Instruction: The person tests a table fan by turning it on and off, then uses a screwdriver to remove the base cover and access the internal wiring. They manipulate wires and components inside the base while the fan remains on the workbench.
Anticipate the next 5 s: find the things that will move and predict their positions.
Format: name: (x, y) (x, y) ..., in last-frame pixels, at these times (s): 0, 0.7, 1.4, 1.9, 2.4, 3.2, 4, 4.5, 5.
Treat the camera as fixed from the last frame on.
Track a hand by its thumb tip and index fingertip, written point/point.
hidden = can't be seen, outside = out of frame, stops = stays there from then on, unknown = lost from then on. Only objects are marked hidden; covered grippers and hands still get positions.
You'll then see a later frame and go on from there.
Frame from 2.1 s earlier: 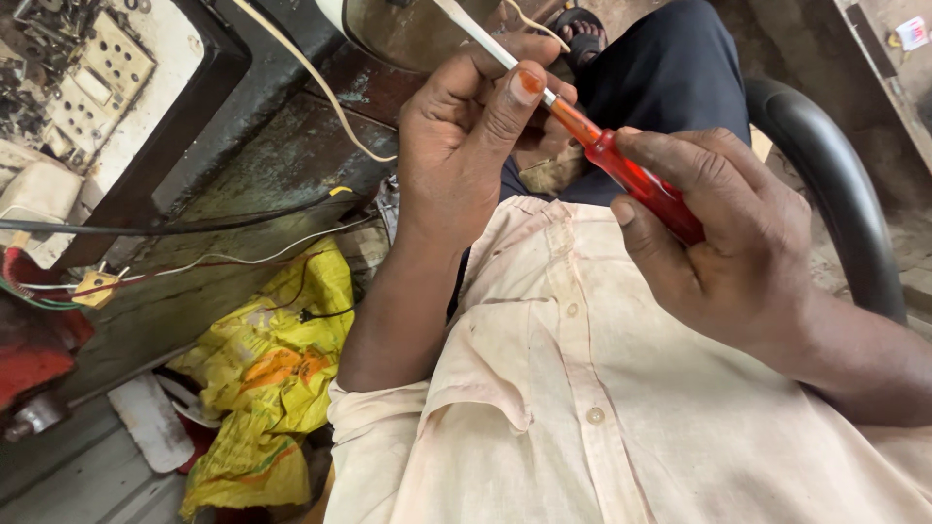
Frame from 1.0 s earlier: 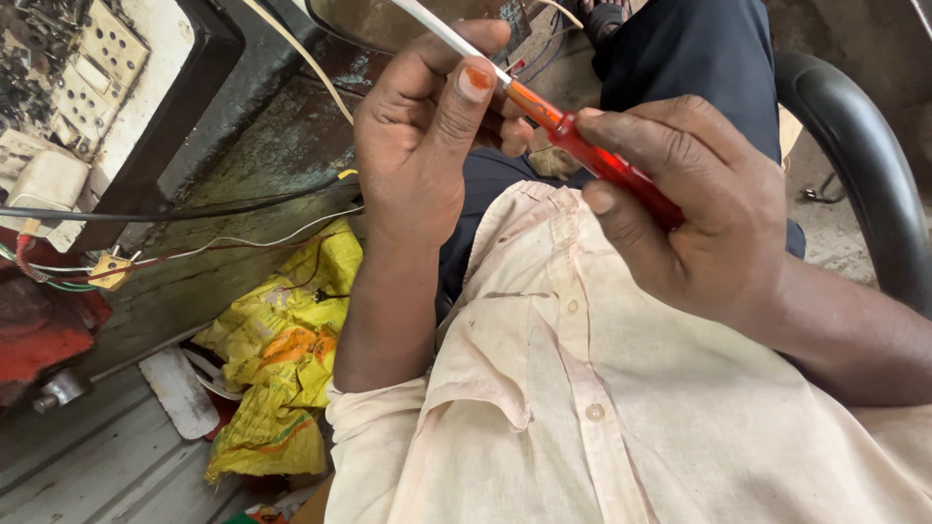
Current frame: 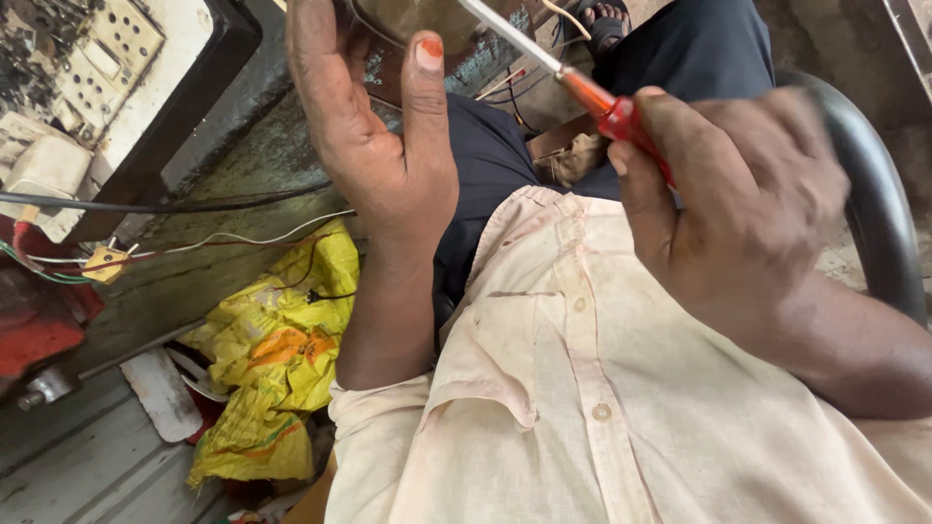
red-handled screwdriver: (600, 102) (589, 106) (588, 128) (573, 137) (574, 122) (562, 120) (567, 124) (570, 121) (586, 131)
white table fan with blue blades: (415, 15) (415, 28) (413, 37) stops
left hand: (431, 54)/(336, 9) (441, 65)/(332, 6) (532, 76)/(553, 94) (511, 90)/(538, 74) (506, 69)/(523, 52) (502, 57)/(515, 54) (498, 63)/(508, 64) (519, 77)/(528, 77) (532, 86)/(549, 94)
right hand: (620, 135)/(649, 118) (624, 152)/(628, 133) (617, 170)/(640, 149) (651, 198)/(601, 164) (609, 189)/(625, 123) (628, 183)/(577, 145) (629, 175)/(582, 136) (598, 189)/(607, 124) (694, 178)/(618, 144)

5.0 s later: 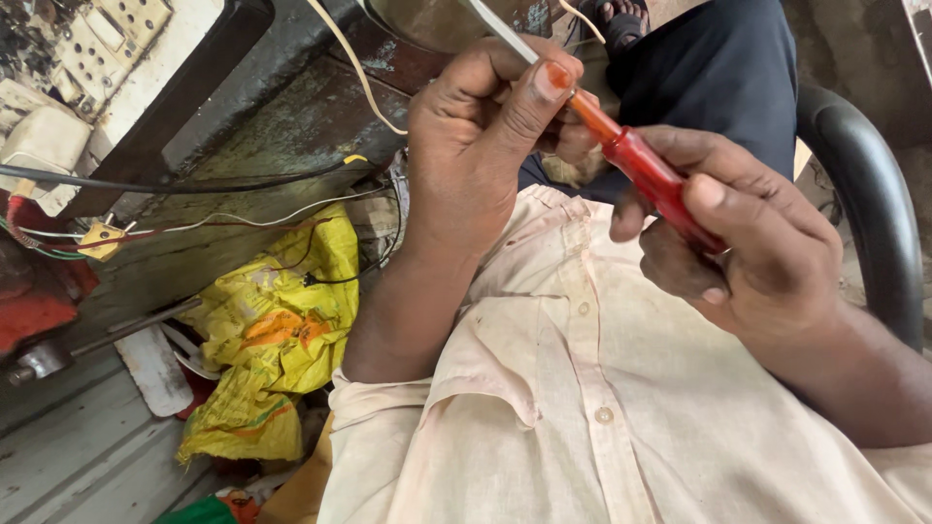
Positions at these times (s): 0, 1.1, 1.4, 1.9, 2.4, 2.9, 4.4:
red-handled screwdriver: (600, 125) (575, 50) outside outside outside outside outside
white table fan with blue blades: (430, 17) outside outside outside outside outside outside
left hand: (546, 74)/(564, 83) outside outside outside outside outside outside
right hand: (713, 184)/(633, 141) (686, 131)/(685, 78) (876, 51)/outside outside (918, 60)/outside outside outside

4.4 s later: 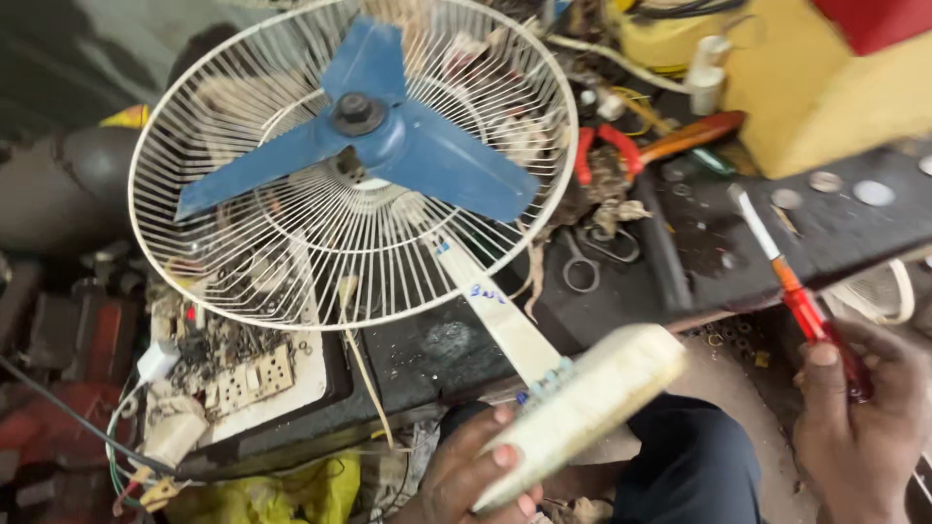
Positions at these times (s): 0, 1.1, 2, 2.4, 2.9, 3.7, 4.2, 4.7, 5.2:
white table fan with blue blades: (580, 408) (580, 424) (611, 382) (599, 406) (590, 401) (596, 394) (594, 402) stops
black rubber foot with screw: hidden hidden (555, 496) (568, 499) (568, 491) hidden hidden (575, 491) (574, 493)
black rubber foot with screw: hidden hidden (669, 484) (697, 495) (703, 480) (698, 471) (687, 479) stops
left hand: (528, 484)/(526, 477) outside/(514, 479) (571, 477)/(558, 475) (588, 488)/(571, 476) (586, 481)/(568, 472) (576, 468)/(598, 486) (578, 475)/(597, 493) stops
right hand: (819, 350)/(839, 333) (517, 272)/(498, 250) outside outside outside outside outside outside outside

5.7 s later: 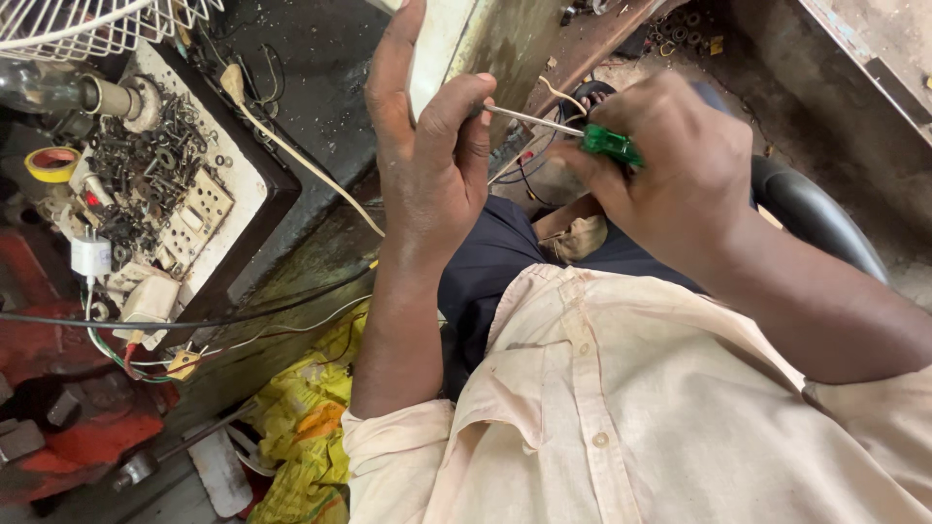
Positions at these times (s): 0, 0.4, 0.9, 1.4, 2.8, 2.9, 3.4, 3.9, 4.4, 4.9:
red-handled screwdriver: hidden hidden hidden hidden hidden hidden hidden hidden (598, 183) (536, 187)
green-handled screwdriver: (588, 137) (596, 141) (577, 159) (597, 147) outside outside hidden hidden hidden hidden
white table fan with blue blades: (484, 41) (502, 30) (506, 3) outside (446, 29) stops
black rubber foot with screw: (478, 106) (481, 113) (485, 121) (489, 129) hidden hidden hidden hidden hidden hidden
left hand: (479, 99)/(488, 82) (490, 105)/(498, 85) (483, 114)/(491, 92) (515, 129)/(497, 107) (474, 195)/(407, 139) (467, 182)/(445, 150) (454, 156)/(442, 126) (469, 157)/(440, 119) (484, 171)/(453, 152) (479, 161)/(481, 147)
right hand: (560, 145)/(611, 119) (615, 134)/(607, 153) (581, 166)/(593, 155) (579, 172)/(591, 135) outside outside outside outside (639, 228)/(626, 206) (569, 222)/(563, 192)

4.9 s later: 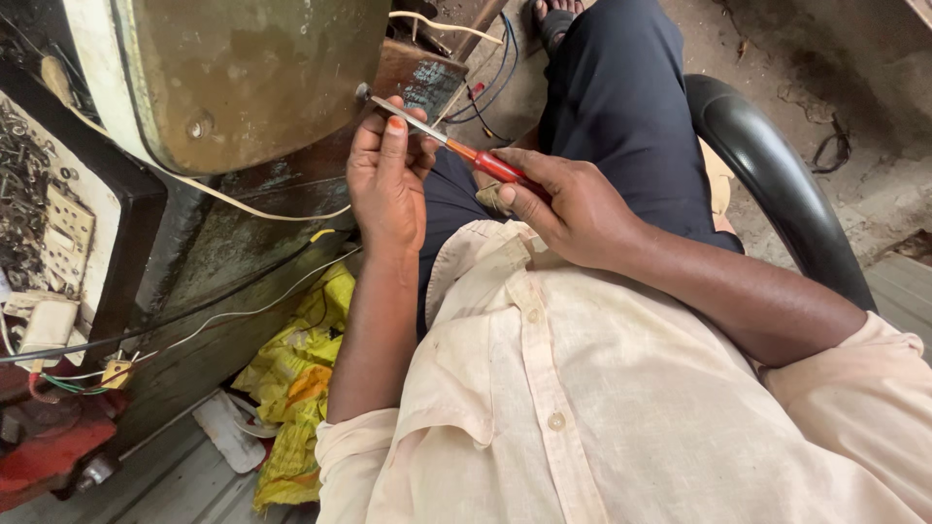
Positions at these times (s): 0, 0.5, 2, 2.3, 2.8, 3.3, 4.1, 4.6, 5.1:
red-handled screwdriver: (463, 150) (461, 151) (483, 133) (495, 124) (496, 132) (486, 146) (481, 153) (486, 160) (506, 186)
black rubber foot with screw: (363, 92) (363, 92) (387, 93) (392, 84) (399, 89) (392, 96) (399, 101) (405, 103) hidden
left hand: (395, 124)/(396, 104) (393, 125)/(392, 105) (417, 149)/(407, 131) (468, 118)/(477, 124) (457, 120)/(474, 108) (453, 125)/(464, 99) (435, 136)/(445, 110) (445, 135)/(456, 117) (449, 136)/(456, 128)
right hand: (498, 194)/(492, 154) (496, 197)/(495, 153) (526, 150)/(526, 137) (527, 148)/(528, 130) (553, 140)/(532, 138) (534, 173)/(531, 138) (521, 175)/(517, 166) (507, 180)/(508, 172) (393, 114)/(410, 105)

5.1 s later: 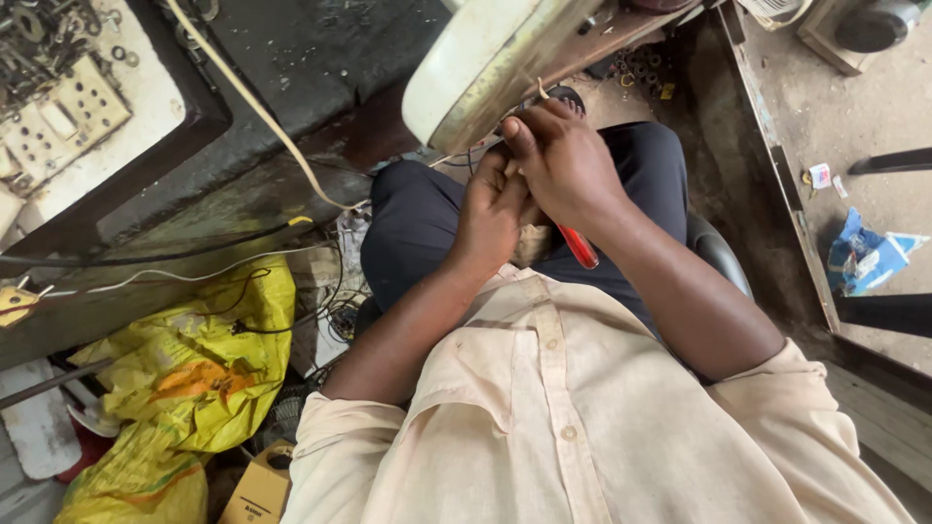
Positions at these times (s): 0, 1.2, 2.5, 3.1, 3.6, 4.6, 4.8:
red-handled screwdriver: (561, 221) (570, 218) (634, 119) (644, 115) (653, 109) (661, 115) (661, 117)
white table fan with blue blades: (495, 55) (495, 55) (495, 55) (495, 55) (495, 55) (468, 31) (476, 30)
left hand: (527, 164)/(535, 159) (564, 191)/(577, 184) (588, 79)/(597, 64) (598, 79)/(608, 64) (607, 108)/(601, 78) (477, 141)/(447, 110) (485, 144)/(457, 111)
right hand: (510, 125)/(517, 124) outside (659, 160)/(661, 127) (659, 159)/(681, 120) (678, 144)/(670, 127) (678, 142)/(681, 124) (675, 147)/(684, 123)

